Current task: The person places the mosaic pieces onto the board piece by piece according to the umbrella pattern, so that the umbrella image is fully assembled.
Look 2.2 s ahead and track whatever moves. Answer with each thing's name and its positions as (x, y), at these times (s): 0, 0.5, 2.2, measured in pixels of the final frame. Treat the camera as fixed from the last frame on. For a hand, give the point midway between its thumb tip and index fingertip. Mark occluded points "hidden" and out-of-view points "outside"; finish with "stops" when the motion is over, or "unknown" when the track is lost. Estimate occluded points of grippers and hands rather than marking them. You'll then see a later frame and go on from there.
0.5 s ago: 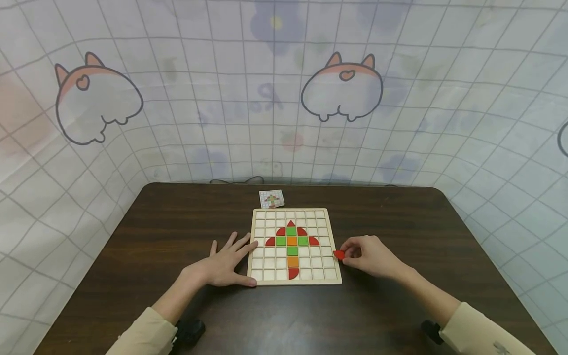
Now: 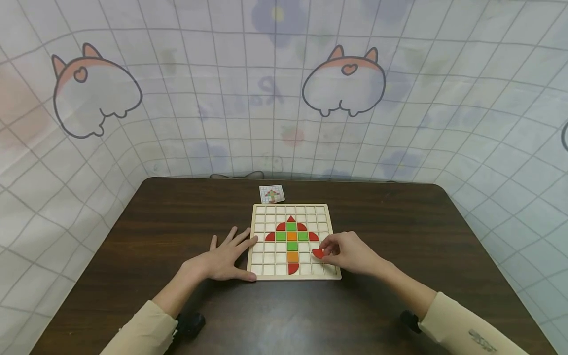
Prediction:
red quarter-circle mosaic piece: (318, 253) (303, 258) hidden
right hand: (319, 254) (305, 257) unknown

